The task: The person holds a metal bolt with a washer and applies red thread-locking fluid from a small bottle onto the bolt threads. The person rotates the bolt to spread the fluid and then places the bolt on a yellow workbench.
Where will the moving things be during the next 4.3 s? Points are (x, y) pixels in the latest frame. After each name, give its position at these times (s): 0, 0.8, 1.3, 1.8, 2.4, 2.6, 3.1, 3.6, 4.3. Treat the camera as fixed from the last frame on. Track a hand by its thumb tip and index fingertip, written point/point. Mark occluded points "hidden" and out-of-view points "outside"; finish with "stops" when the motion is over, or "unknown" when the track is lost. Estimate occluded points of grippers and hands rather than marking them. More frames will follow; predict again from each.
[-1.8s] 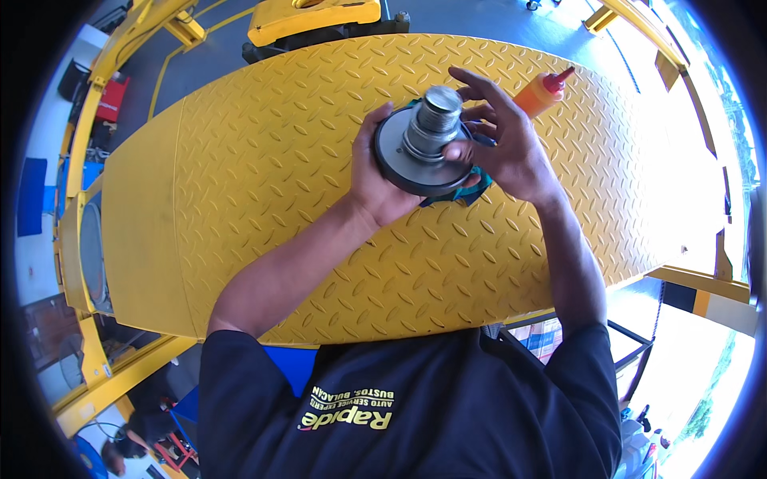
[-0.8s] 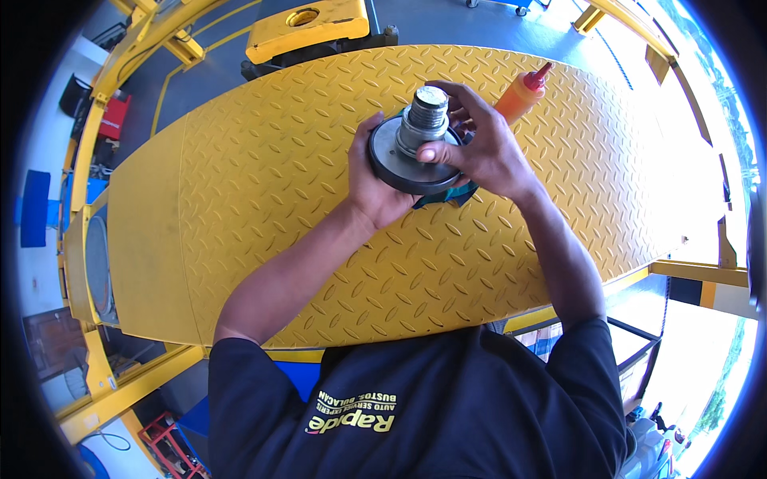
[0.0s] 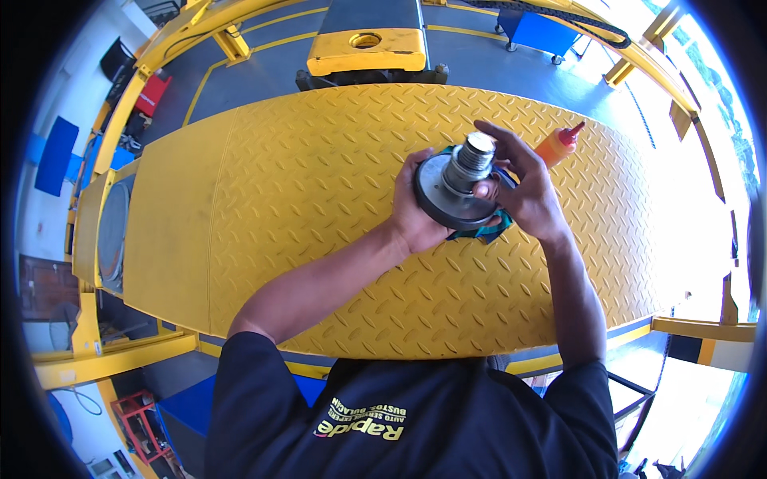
threaded metal bolt with round pad and sleeve nut: (461, 180) (461, 190) (462, 188) (464, 195) (463, 189) (467, 189) (468, 185) (461, 189) (454, 180)
left hand: (428, 147)/(486, 153) (429, 148)/(483, 157) (433, 148)/(489, 160) (433, 150)/(482, 161) (420, 145)/(483, 160) (418, 141)/(483, 160) (416, 145)/(477, 159) (447, 188)/(451, 131) (447, 183)/(445, 130)
right hand: (468, 189)/(478, 128) (466, 210)/(470, 142) (472, 207)/(495, 121) (471, 218)/(498, 120) (471, 211)/(501, 118) (467, 214)/(493, 122) (463, 199)/(482, 163) (489, 232)/(491, 145) (467, 203)/(475, 166)

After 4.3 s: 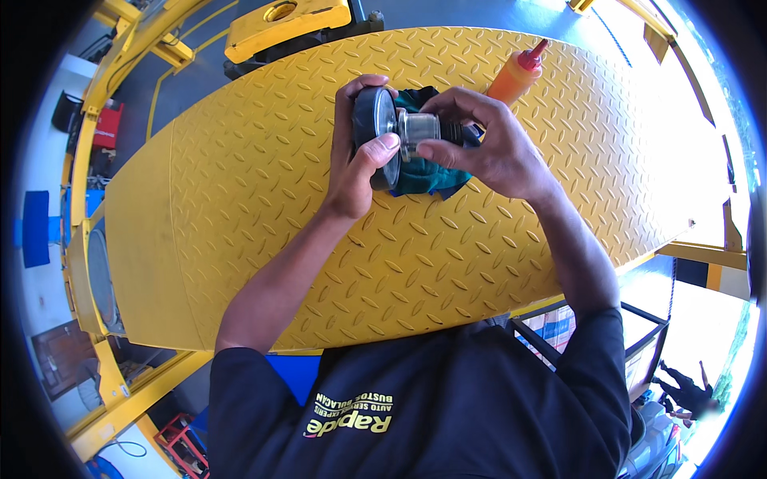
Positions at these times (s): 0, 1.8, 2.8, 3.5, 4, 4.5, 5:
left hand: (390, 140)/(380, 79) (376, 127)/(385, 78) (373, 124)/(380, 75) (361, 117)/(373, 71) unknown

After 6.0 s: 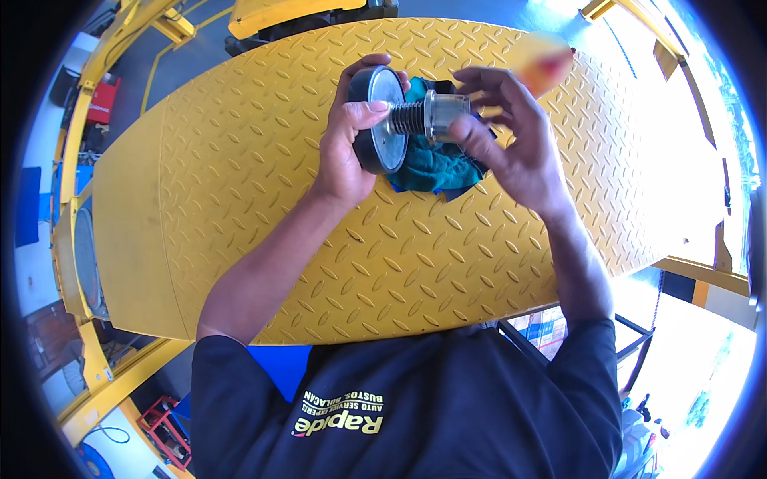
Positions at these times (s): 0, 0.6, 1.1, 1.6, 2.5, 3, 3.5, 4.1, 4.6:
threaded metal bolt with round pad and sleeve nut: (406, 119) (410, 122) (409, 119) (406, 117) (414, 124) (418, 123) (413, 122) (424, 123) (440, 140)
orange squeeze bottle with red nozzle: (541, 74) (541, 74) (541, 74) (541, 74) (541, 74) (541, 74) (541, 74) (541, 74) (552, 85)
left hand: (377, 108)/(388, 59) (377, 108)/(390, 60) (379, 108)/(390, 60) (359, 99)/(384, 58) (379, 113)/(393, 61) (379, 109)/(395, 63) (374, 112)/(390, 61) (396, 123)/(394, 61) (438, 169)/(415, 83)
right hand: (445, 133)/(458, 88) (450, 153)/(460, 103) (453, 132)/(457, 89) (448, 142)/(461, 88) (455, 130)/(466, 96) (460, 135)/(465, 108) (454, 145)/(466, 102) (585, 62)/(553, 69) (552, 68)/(517, 68)

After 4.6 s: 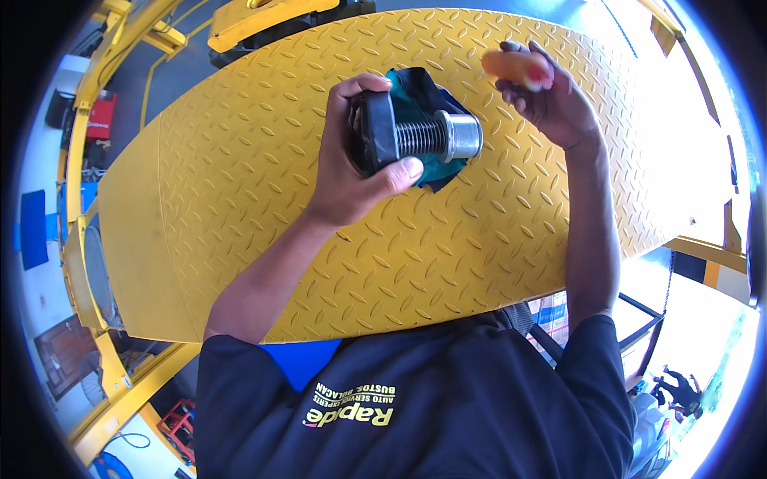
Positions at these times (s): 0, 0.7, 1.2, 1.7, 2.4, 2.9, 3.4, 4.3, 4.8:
threaded metal bolt with round pad and sleeve nut: (413, 135) (424, 146) stops
orange squeeze bottle with red nozzle: (518, 68) (513, 90) (510, 86) (530, 99) (548, 151) (564, 179) (565, 187) (549, 158) (553, 169)
left hand: (414, 165)/(384, 80) (429, 179)/(403, 86) (436, 198)/(395, 80) (436, 200)/(395, 81) (439, 196)/(401, 79) stops
right hand: (535, 48)/(499, 52) (503, 46)/(460, 57) (514, 61)/(486, 65) (532, 56)/(509, 60) (501, 101)/(538, 43) (490, 109)/(537, 48) (487, 109)/(530, 55) (476, 99)/(489, 68) (484, 103)/(495, 76)

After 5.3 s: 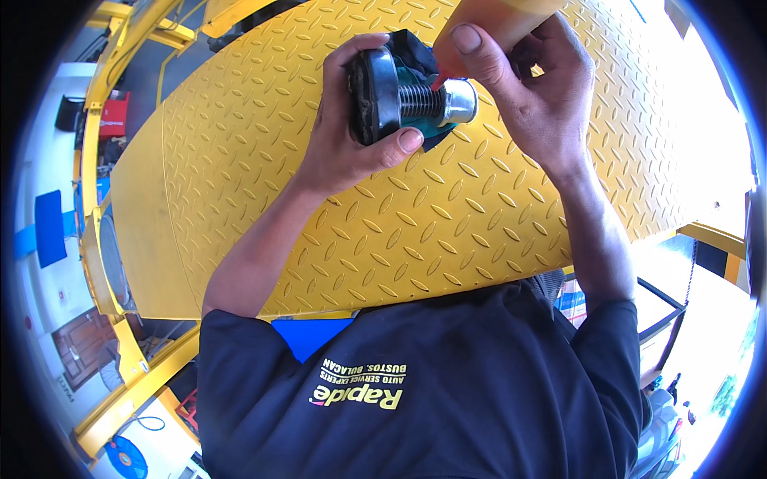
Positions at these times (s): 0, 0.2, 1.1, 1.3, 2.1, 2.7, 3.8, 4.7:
right hand: (456, 35)/(477, 15) (432, 22)/(468, 4) (451, 40)/(475, 17) (453, 38)/(474, 17) (446, 57)/(481, 37) (449, 49)/(472, 25) (450, 41)/(475, 24) (446, 50)/(467, 29)

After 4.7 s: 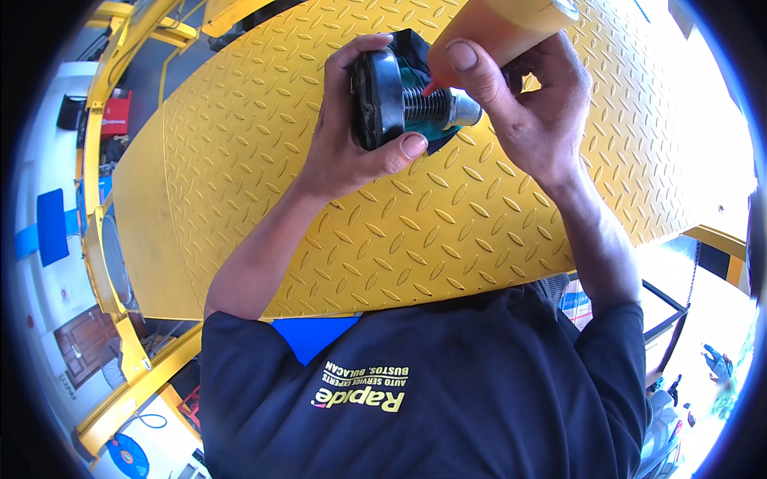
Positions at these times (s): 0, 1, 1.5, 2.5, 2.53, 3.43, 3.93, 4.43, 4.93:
threaded metal bolt with round pad and sleeve nut: (412, 104) (410, 100) (392, 92) (392, 100) (392, 99) (396, 90) (398, 97) (381, 92) (387, 94)
orange squeeze bottle with red nozzle: (494, 34) (488, 22) (543, 15) (547, 15) (548, 16) (532, 4) stops
left hand: (426, 147)/(377, 36) (422, 136)/(376, 33) (378, 116)/(344, 39) (370, 120)/(348, 42) (369, 120)/(347, 43) (372, 107)/(354, 33) (368, 113)/(361, 35) (333, 93)/(350, 29) (330, 96)/(357, 27)
right hand: (452, 52)/(472, 29) outside/(485, 19) (552, 17)/(520, 24) (556, 33)/(531, 31) (556, 34)/(532, 31) (439, 123)/(440, 55) (436, 138)/(457, 77) (457, 112)/(463, 60) (452, 66)/(462, 91)

